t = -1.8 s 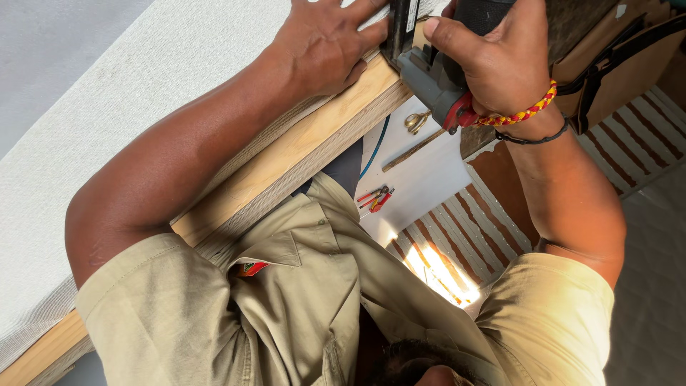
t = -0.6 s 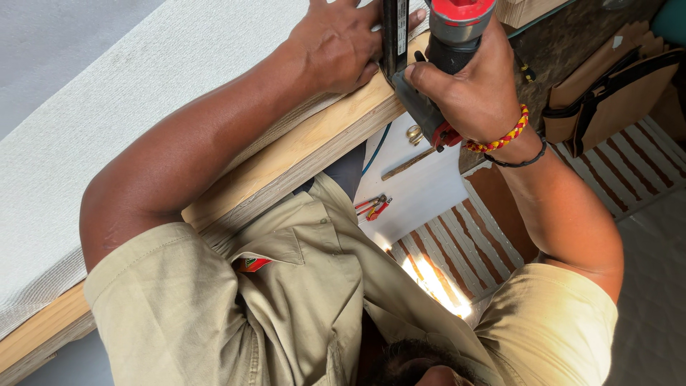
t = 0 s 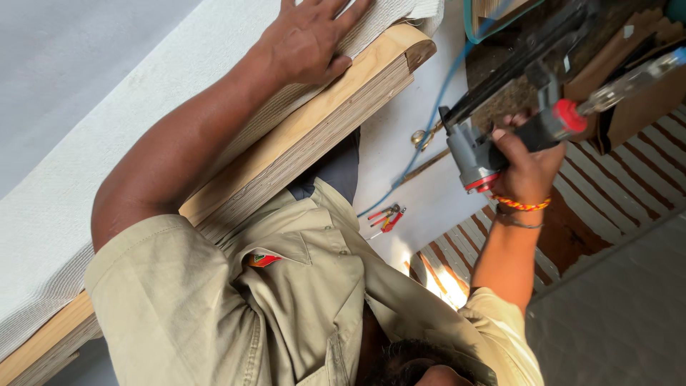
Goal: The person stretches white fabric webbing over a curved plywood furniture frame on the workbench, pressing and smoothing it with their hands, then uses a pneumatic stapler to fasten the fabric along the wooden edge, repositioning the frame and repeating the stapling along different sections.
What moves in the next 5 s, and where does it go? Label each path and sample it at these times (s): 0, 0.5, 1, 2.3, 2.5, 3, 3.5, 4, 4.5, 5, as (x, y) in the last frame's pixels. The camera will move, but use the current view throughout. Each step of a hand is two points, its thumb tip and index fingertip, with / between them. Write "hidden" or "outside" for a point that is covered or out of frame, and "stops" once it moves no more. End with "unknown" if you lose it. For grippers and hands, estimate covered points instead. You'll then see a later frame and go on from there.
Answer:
pneumatic staple gun: (504, 123) (416, 117) (388, 124) (382, 144) stops
white ribbed fabric: (171, 91) (137, 118) (228, 94) (137, 167) (134, 165) (137, 163) (137, 163) (193, 141) (248, 98) (221, 138)
left hand: (345, 60)/outside (315, 6)/outside outside (276, 96)/(268, 91) (278, 97)/(269, 92) (279, 109)/(277, 101) (281, 114)/(282, 105) (269, 69)/(269, 67) (309, 10)/outside (286, 82)/(305, 48)
right hand: (501, 132)/(530, 110) (417, 110)/(425, 111) (393, 111)/(386, 107) (301, 68)/(311, 68) (302, 69)/(310, 69) (309, 76)/(312, 77) (313, 81)/(316, 85) (306, 97)/(307, 97) (300, 117)/(307, 121) (298, 122)/(310, 128)

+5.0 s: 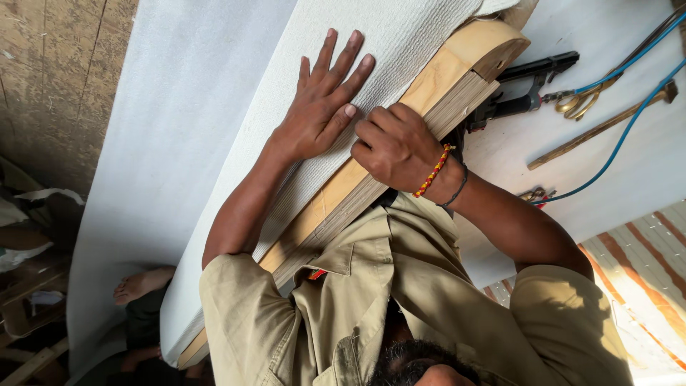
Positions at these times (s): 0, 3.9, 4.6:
curved plywood frame: (334, 206) hidden (285, 246)
left hand: (355, 104)/(371, 59) (273, 178)/(260, 175) (315, 180)/(270, 165)
right hand: (367, 146)/(379, 152) outside outside

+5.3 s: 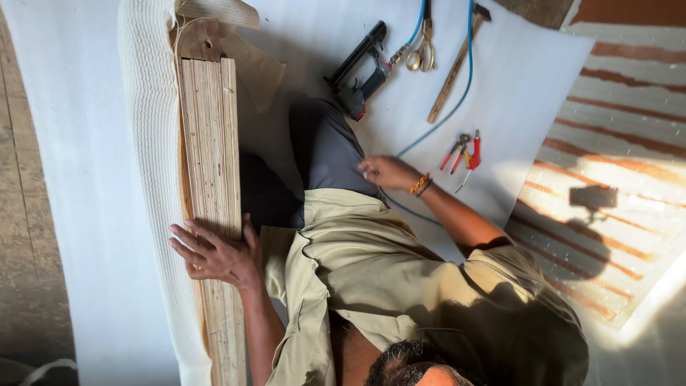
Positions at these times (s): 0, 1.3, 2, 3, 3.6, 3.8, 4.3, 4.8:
curved plywood frame: (212, 188) (233, 249) (242, 242) (238, 234) stops
white ribbed fabric: (155, 172) (157, 280) (167, 275) (165, 268) (171, 239) (183, 225) (192, 182) (179, 228)
left hand: (245, 217)/(186, 224) (189, 187)/(184, 185) (201, 189)/(194, 190) (200, 190)/(193, 184) (215, 190)/(213, 184) (172, 144)/(178, 145) (160, 89)/(154, 59) (178, 142)/(170, 99)
right hand: (359, 176)/(355, 168) (171, 145)/(172, 142) (194, 138)/(189, 141) (185, 144)/(181, 144) (205, 141)/(196, 150) (208, 146)/(195, 154) (202, 155)/(187, 161) (195, 160)/(192, 160)

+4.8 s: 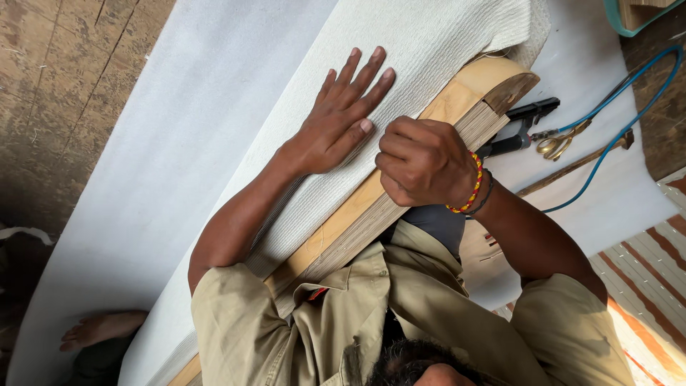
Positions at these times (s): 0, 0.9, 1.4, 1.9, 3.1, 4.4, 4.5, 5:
white ribbed fabric: (305, 198) (306, 215) (265, 168) (267, 189) (262, 199) (329, 129) (327, 137) (303, 193)
left hand: (373, 125)/(392, 76) (390, 147)/(420, 99) (388, 130)/(387, 60) (371, 143)/(369, 142) (380, 144)/(379, 127) outside (370, 20)/outside (373, 122)/(388, 66)
right hand: (394, 163)/(398, 167) (431, 153)/(423, 143) (416, 128)/(422, 127) (410, 111)/(418, 104) (424, 187)/(407, 121) (374, 181)/(397, 133) (373, 181)/(399, 134) (371, 176)/(400, 134)

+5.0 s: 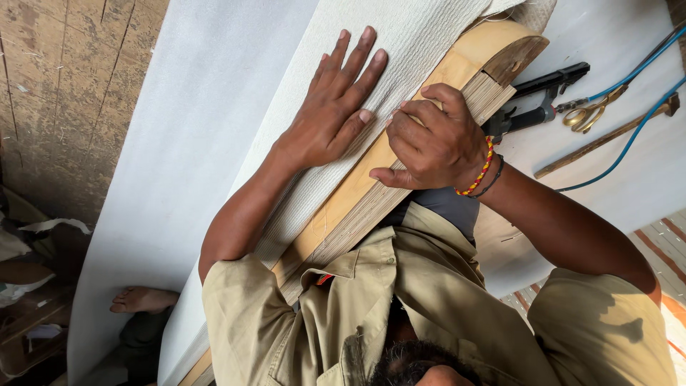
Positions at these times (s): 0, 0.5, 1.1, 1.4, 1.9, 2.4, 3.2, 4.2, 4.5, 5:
pneumatic staple gun: (533, 102) (533, 102) (533, 102) (522, 109) (648, 113) (500, 110) (456, 90) (431, 104) (429, 110) (473, 93)
white ribbed fabric: (305, 188) (304, 203) (271, 149) (275, 153) (265, 166) (269, 171) stops
left hand: (371, 113)/(381, 55) (379, 133)/(410, 90) (381, 125)/(413, 86) (379, 122)/(414, 84) (389, 112)/(420, 74) (392, 109)/(426, 70) (397, 108)/(419, 76) (401, 104)/(400, 30) (400, 98)/(405, 25) (393, 102)/(399, 36)
right hand: (368, 169)/(396, 125) (369, 164)/(395, 123) (523, 110)/(517, 118) (515, 98)/(510, 99) (651, 130)/(673, 113) (466, 122)/(486, 85) (435, 92)/(434, 55) (414, 125)/(411, 92) (411, 127)/(405, 91) (450, 110)/(454, 68)

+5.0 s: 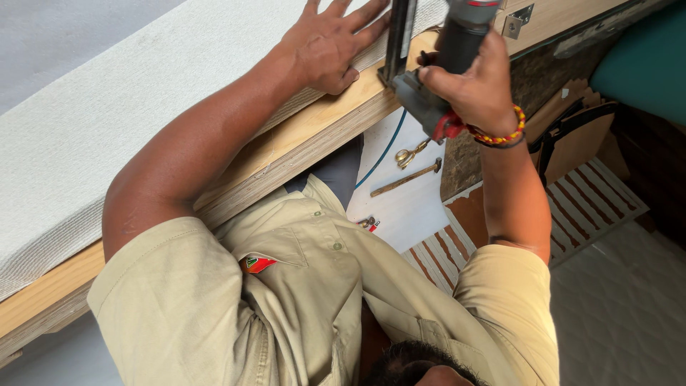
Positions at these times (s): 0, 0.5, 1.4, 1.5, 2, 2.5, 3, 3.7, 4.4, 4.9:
pneumatic staple gun: (437, 64) (485, 149) (394, 131) (396, 127) (392, 119) (404, 121) stops
curved plywood frame: (289, 148) (289, 148) (291, 132) (286, 132) (260, 151) (255, 150) (242, 149) (239, 166) (216, 169) (215, 169)
white ribbed fabric: (171, 80) (190, 76) (258, 100) (276, 84) (261, 64) (227, 77) (141, 127) (139, 133) (89, 167) (94, 162)
left hand: (345, 67)/(386, 9) (348, 71)/(388, 10) (330, 54)/outside (315, 24)/outside outside (240, 4)/outside (286, 76)/(286, 64) (286, 49)/(278, 52) (236, 59)/(236, 56) (241, 61)/(236, 71)
right hand: (425, 68)/(443, 35) (488, 154)/(493, 153) (405, 128)/(392, 120) (405, 126)/(394, 118) (376, 123)/(364, 121) (315, 152)/(317, 129) (338, 102)/(343, 97) (310, 60)/(311, 54) (303, 36)/(302, 40) (298, 36)/(297, 35)

